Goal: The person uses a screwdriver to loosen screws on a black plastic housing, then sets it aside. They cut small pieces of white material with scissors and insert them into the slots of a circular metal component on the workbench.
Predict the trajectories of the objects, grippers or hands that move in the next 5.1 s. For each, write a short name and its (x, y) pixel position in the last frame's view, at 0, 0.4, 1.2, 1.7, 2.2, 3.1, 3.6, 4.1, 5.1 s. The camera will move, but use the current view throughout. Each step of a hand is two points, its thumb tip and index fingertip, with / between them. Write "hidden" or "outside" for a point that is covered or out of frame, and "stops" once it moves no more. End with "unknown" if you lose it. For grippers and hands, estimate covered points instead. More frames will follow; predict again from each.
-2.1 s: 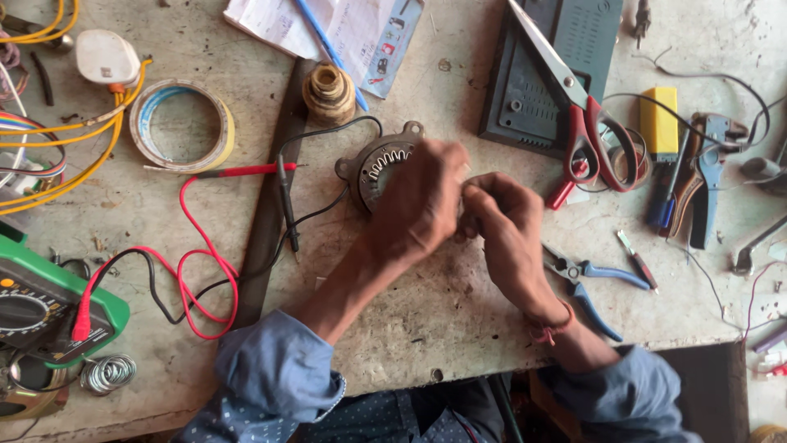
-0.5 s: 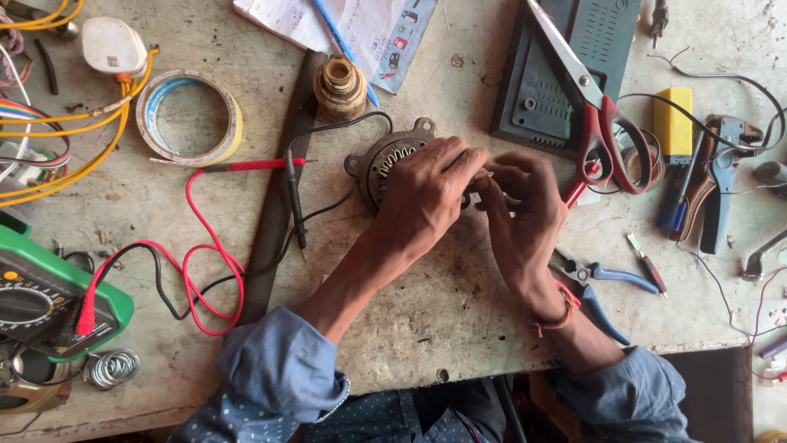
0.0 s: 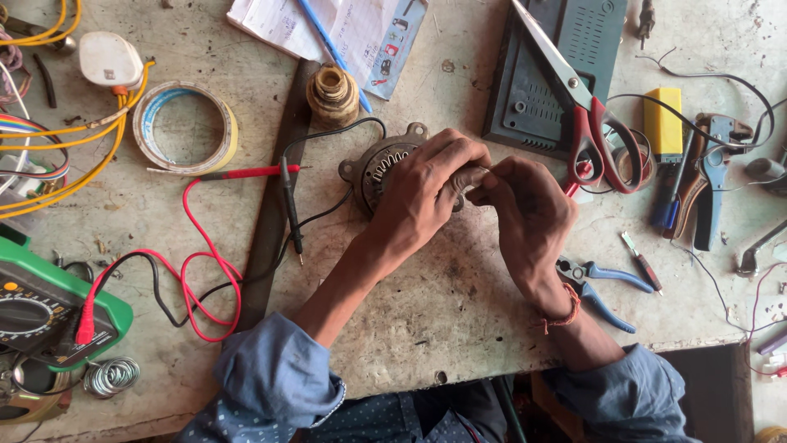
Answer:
left hand: (463, 169)/(477, 161) (472, 178)/(478, 159) (476, 178)/(482, 164) (475, 178)/(479, 162) (470, 171)/(481, 158) (479, 166)/(476, 148) (474, 162)/(478, 140) (464, 170)/(469, 167) (477, 168)/(469, 166)
right hand: (492, 178)/(492, 167) (483, 181)/(491, 181) (499, 175)/(497, 167) (487, 179)/(491, 183) (486, 178)/(481, 176) (491, 175)/(498, 162) (493, 174)/(498, 166) (486, 177)/(494, 181) (473, 191)/(479, 166)

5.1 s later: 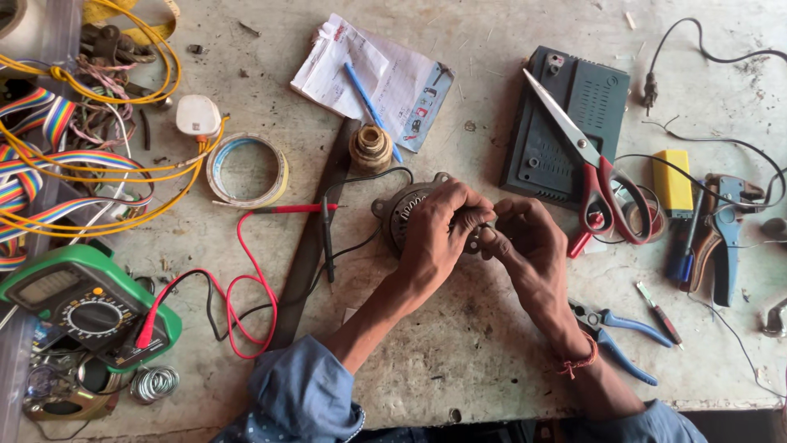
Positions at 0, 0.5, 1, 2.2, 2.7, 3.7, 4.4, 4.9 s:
left hand: (492, 213)/(484, 211) (496, 217)/(486, 213) (465, 204)/(452, 171) (487, 226)/(492, 210) (487, 229)/(485, 225) (494, 223)/(484, 214) (455, 197)/(441, 171) (458, 212)/(436, 174)
right hand: (487, 232)/(493, 211) (490, 229)/(492, 224) (486, 238)/(491, 228) (499, 236)/(500, 225) (520, 240)/(521, 229) (495, 231)/(493, 225) (489, 236)/(492, 223) (485, 238)/(488, 225)

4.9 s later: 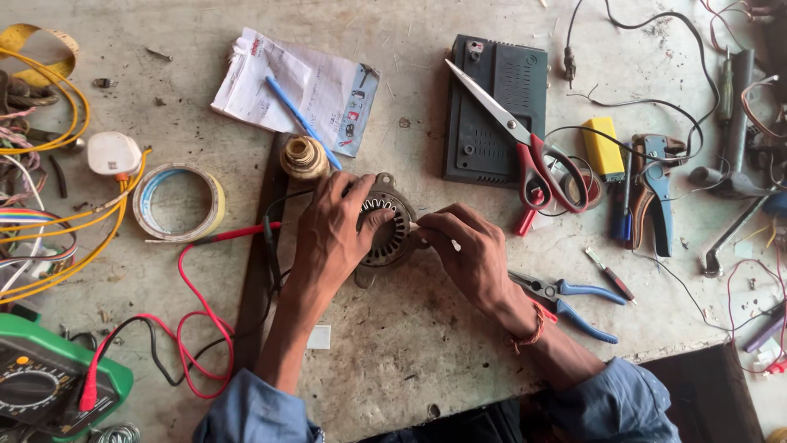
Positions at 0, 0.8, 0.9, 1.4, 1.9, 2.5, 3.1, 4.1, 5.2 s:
round slotted metal motor stator: (375, 229) (377, 229) (377, 228) (383, 228) (385, 225) (387, 234) (388, 232) (396, 215) (399, 220)
left hand: (393, 212)/(367, 177) (390, 206)/(359, 188) (385, 202)/(359, 189) (379, 204)/(375, 184) (385, 209)/(374, 175) (389, 218)/(364, 185) (385, 213)/(343, 206) (382, 205)/(378, 166) (385, 212)/(388, 175)

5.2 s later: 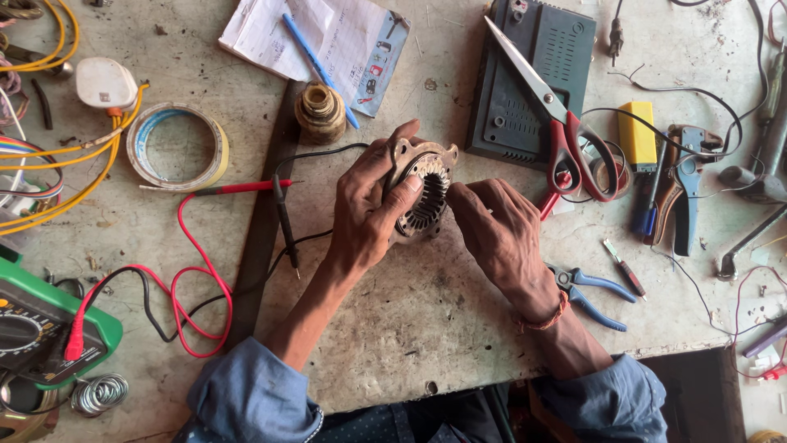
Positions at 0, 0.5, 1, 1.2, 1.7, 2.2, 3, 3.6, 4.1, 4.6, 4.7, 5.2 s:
left hand: (413, 179)/(421, 138) (402, 171)/(398, 121) (396, 163)/(394, 122) (402, 169)/(403, 121) (425, 203)/(428, 126) (428, 216)/(435, 125) (429, 217)/(442, 124) (423, 208)/(434, 118) (422, 203)/(431, 116) stops
right hand: (456, 206)/(450, 187) (444, 209)/(449, 181) (445, 207)/(446, 185) (449, 205)/(448, 187) (457, 202)/(446, 182) (455, 202)/(452, 189) (477, 222)/(446, 196) (448, 221)/(446, 193) (455, 218)/(442, 198) (458, 211)/(451, 197) (456, 212)/(452, 197) (461, 214)/(450, 197)

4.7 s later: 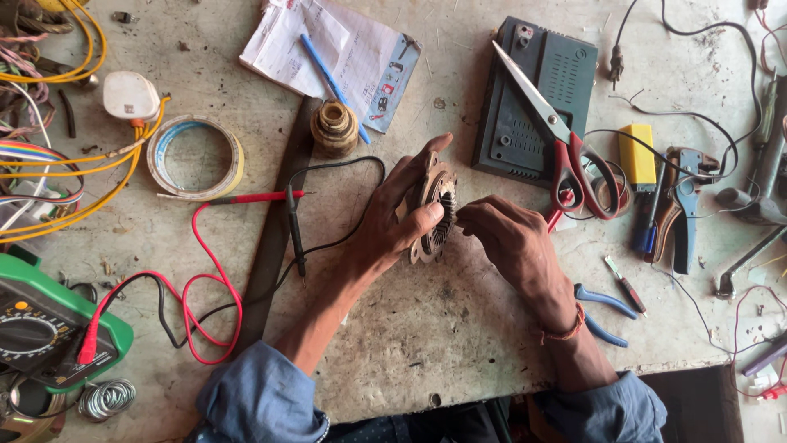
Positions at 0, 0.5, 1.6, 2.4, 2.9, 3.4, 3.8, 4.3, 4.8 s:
right hand: (465, 227)/(462, 212) (470, 230)/(460, 213) (458, 231)/(455, 218) (459, 229)/(460, 214) (456, 231)/(453, 214) (453, 229)/(452, 213) (456, 232)/(451, 217) (455, 234)/(448, 220) (455, 238)/(452, 226)

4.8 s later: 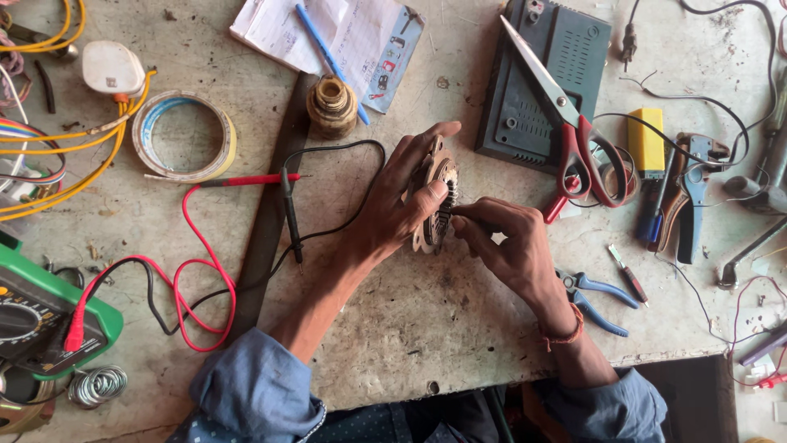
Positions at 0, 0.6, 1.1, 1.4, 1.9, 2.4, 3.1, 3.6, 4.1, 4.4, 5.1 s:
round slotted metal motor stator: (437, 197) (450, 197) (481, 181) (479, 181) (472, 186) (481, 182) (472, 194) (476, 192) (475, 193) (475, 193) (468, 195)
small white insulation paper piece: hidden hidden hidden hidden hidden (453, 192) (446, 201) (450, 202) (453, 203) (423, 165) (421, 162)
left hand: (442, 190)/(448, 121) (431, 188)/(442, 122) (438, 209)/(449, 175) (446, 216)/(447, 180) (441, 198)/(437, 187) (451, 196)/(451, 181) (452, 192)/(453, 187) (461, 199)/(461, 190) (453, 189)/(462, 189) (411, 158)/(424, 148) (420, 159)/(424, 143)
right hand: (458, 225)/(455, 212) (468, 259)/(488, 164) (533, 197)/(524, 159) (522, 195)/(523, 153) (506, 183)/(516, 156) (520, 177)/(521, 153) (508, 177)/(506, 155) (504, 181)/(505, 155) (500, 179)/(509, 155) (507, 178)/(519, 164) (575, 179)/(594, 140)

